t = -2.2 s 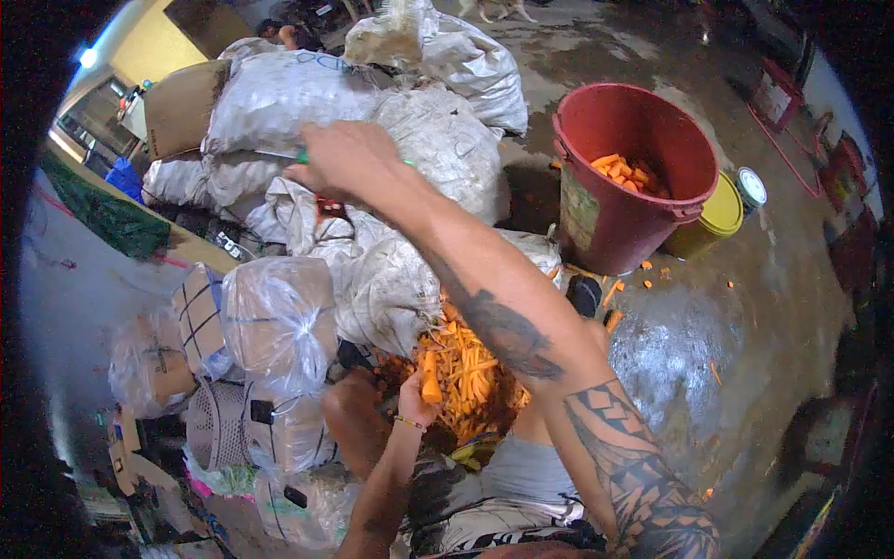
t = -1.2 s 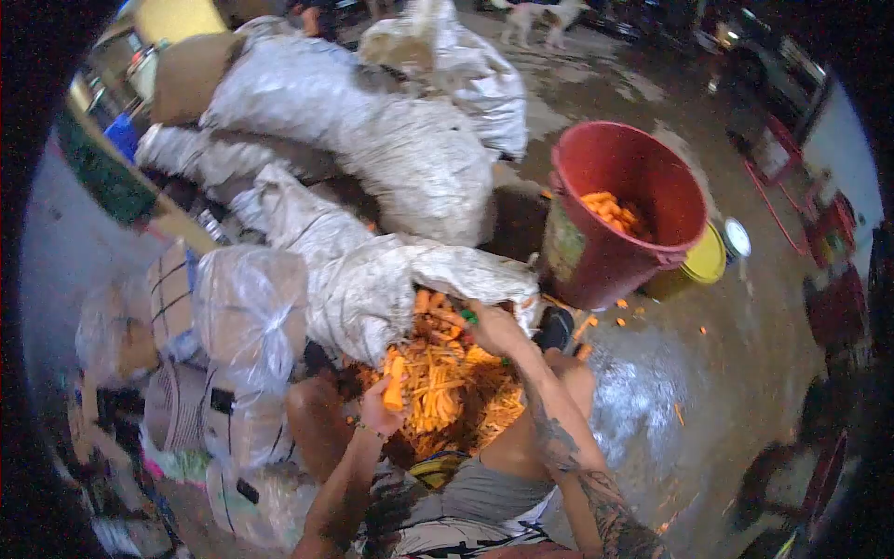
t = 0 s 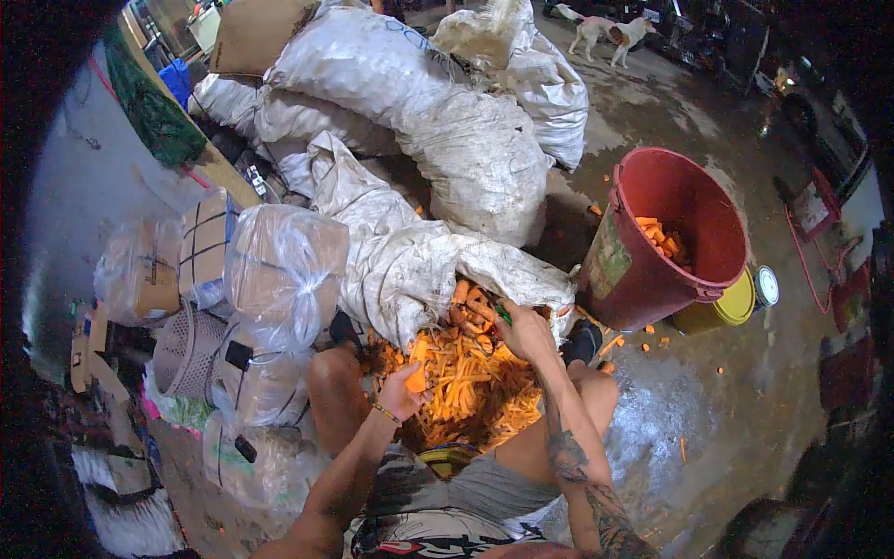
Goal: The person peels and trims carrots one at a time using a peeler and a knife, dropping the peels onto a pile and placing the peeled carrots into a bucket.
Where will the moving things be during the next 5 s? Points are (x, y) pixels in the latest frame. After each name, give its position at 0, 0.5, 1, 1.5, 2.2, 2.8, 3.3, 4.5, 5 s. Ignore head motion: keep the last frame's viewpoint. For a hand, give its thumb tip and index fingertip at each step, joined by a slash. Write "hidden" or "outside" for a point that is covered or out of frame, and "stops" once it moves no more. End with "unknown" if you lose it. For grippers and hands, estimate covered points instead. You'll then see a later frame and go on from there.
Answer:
peeled carrot: (418, 366) (420, 360) (430, 358) (432, 340) (426, 345) (426, 352) (439, 346) (435, 342) (431, 346)
green-handled knife: (501, 312) (491, 323) (484, 332) (462, 345) (445, 359) (461, 343) (469, 333) (483, 335) (475, 331)
left hand: (415, 363)/(422, 364) (417, 362)/(427, 363) (433, 365)/(437, 359) (447, 365)/(439, 349) (450, 372)/(440, 352) (438, 377)/(431, 357) (447, 373)/(441, 359) (416, 333)/(440, 337) (420, 332)/(436, 341)
right hand: (500, 320)/(503, 303) (489, 331)/(495, 315) (483, 341)/(486, 323) (467, 355)/(467, 341) (450, 366)/(445, 353) (464, 350)/(465, 337) (473, 339)/(482, 337) (466, 323)/(462, 321) (458, 324)/(457, 347)

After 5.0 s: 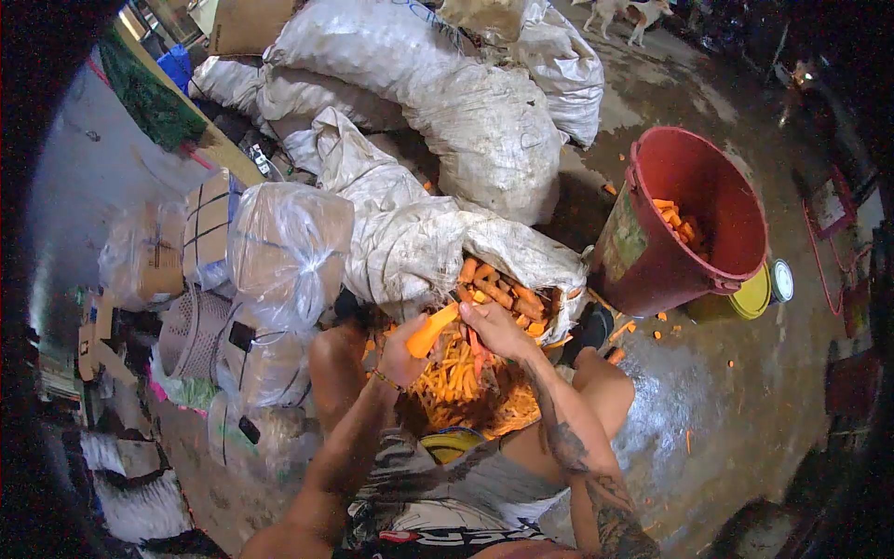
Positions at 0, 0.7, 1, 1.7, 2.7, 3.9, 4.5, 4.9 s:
peeled carrot: (432, 330) (431, 320) (443, 320) (444, 322) (496, 276) hidden hidden hidden
green-handled knife: (478, 316) (469, 310) (470, 319) (468, 321) (521, 325) (458, 367) (439, 351) (456, 369)
red vegetable peeler: (476, 349) (467, 345) (464, 346) (467, 355) (524, 308) (445, 398) (427, 367) (444, 381)
left hand: (420, 315)/(437, 325) (414, 298)/(437, 309) (425, 300)/(446, 312) (426, 299)/(441, 306) (419, 293)/(449, 305) (444, 358)/(470, 379) (421, 338)/(430, 363) (438, 357)/(450, 367)
right hand: (459, 308)/(458, 332) (451, 314)/(460, 324) (450, 319)/(455, 327) (447, 324)/(453, 318) (518, 269)/(505, 274) (429, 395)/(469, 343) (634, 372)/(673, 332) (615, 421)/(653, 382)

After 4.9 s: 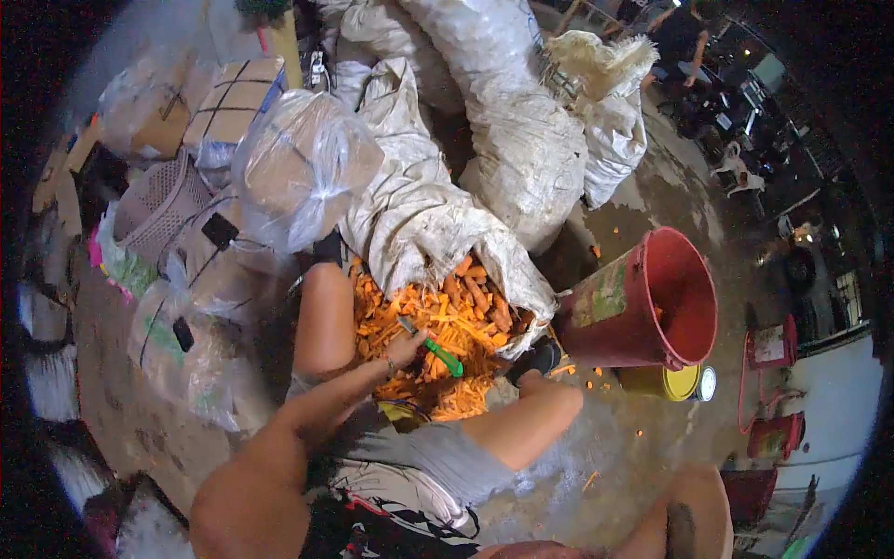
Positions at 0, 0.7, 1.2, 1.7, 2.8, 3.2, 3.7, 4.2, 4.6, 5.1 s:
green-handled knife: (434, 348) (433, 352) (431, 354) (427, 352) (428, 351) (428, 352) (429, 351) (433, 354) (438, 355) (453, 329)
left hand: (424, 331)/(427, 344) (426, 335)/(420, 359) (425, 335)/(419, 359) (423, 333)/(419, 353) (422, 334)/(416, 357) (423, 334)/(412, 360) (423, 334)/(417, 355) (430, 339)/(430, 357) (434, 337)/(431, 361) (429, 336)/(434, 349)
right hand: (600, 422)/(625, 404) (570, 437)/(590, 418) (573, 427)/(592, 408) (576, 415)/(593, 395) (584, 405)/(597, 385) (586, 405)/(596, 385) (606, 393)/(608, 374) (431, 362)/(458, 317) (428, 357)/(441, 335) (445, 335)/(455, 332)

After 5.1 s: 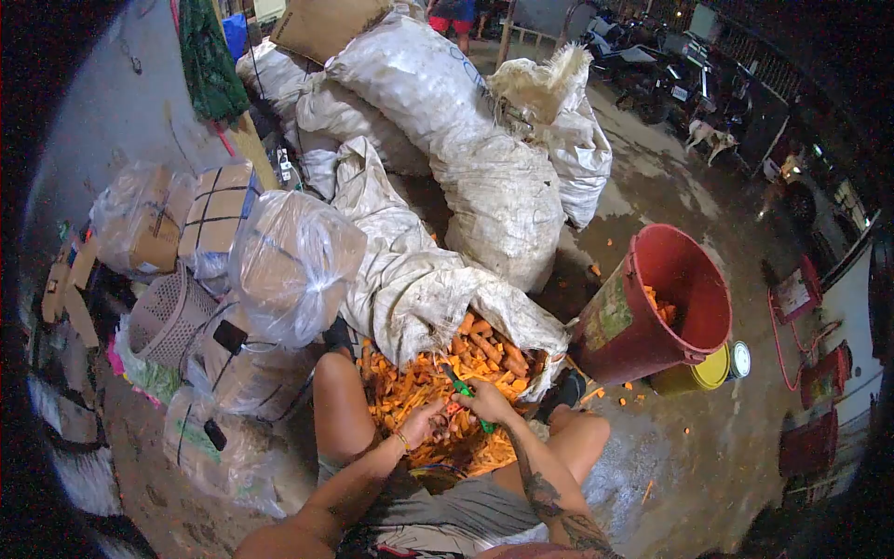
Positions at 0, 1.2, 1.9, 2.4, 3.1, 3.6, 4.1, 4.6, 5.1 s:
green-handled knife: (462, 389) (472, 381) (484, 391) (485, 410) (487, 395) (418, 387) (421, 387) (426, 386) (428, 382)
red vegetable peeler: (439, 419) (447, 399) (459, 401) (471, 416) (476, 399) (405, 401) (410, 400) (417, 401) (419, 393)
left hand: (440, 401)/(449, 411) (439, 404)/(445, 407) (445, 403)/(447, 406) (420, 395)/(422, 399) (419, 401)/(419, 397) (419, 402)/(416, 399) (423, 406)/(422, 404) (442, 403)/(438, 404) (468, 392)/(466, 394)
right hand: (455, 397)/(466, 391) (458, 388)/(470, 380) (474, 397)/(482, 393) (470, 409)/(472, 411) (474, 396)/(473, 401) (493, 345)/(511, 329) (642, 300)/(658, 296) stops

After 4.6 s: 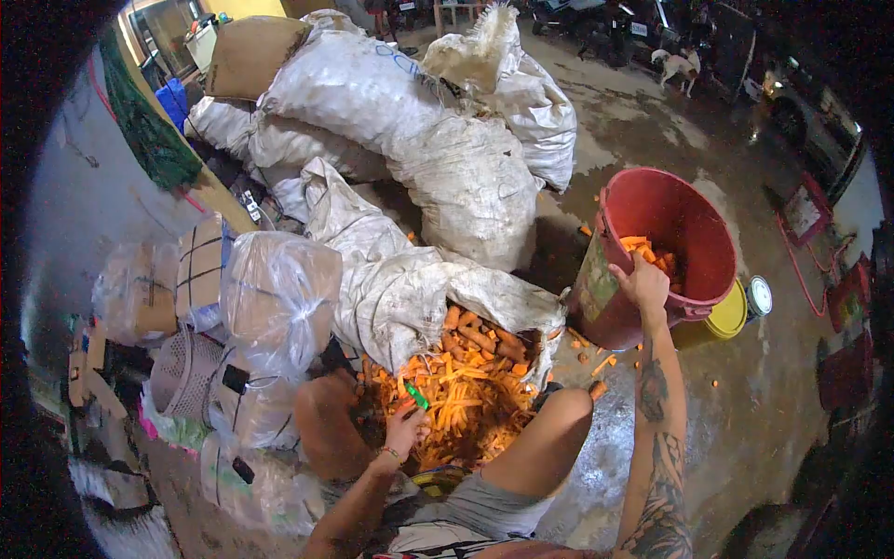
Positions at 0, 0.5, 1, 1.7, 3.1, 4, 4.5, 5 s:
left hand: (423, 409)/(423, 410) (448, 394)/(450, 395) (454, 425)/(452, 424) (437, 431)/(442, 432) stops

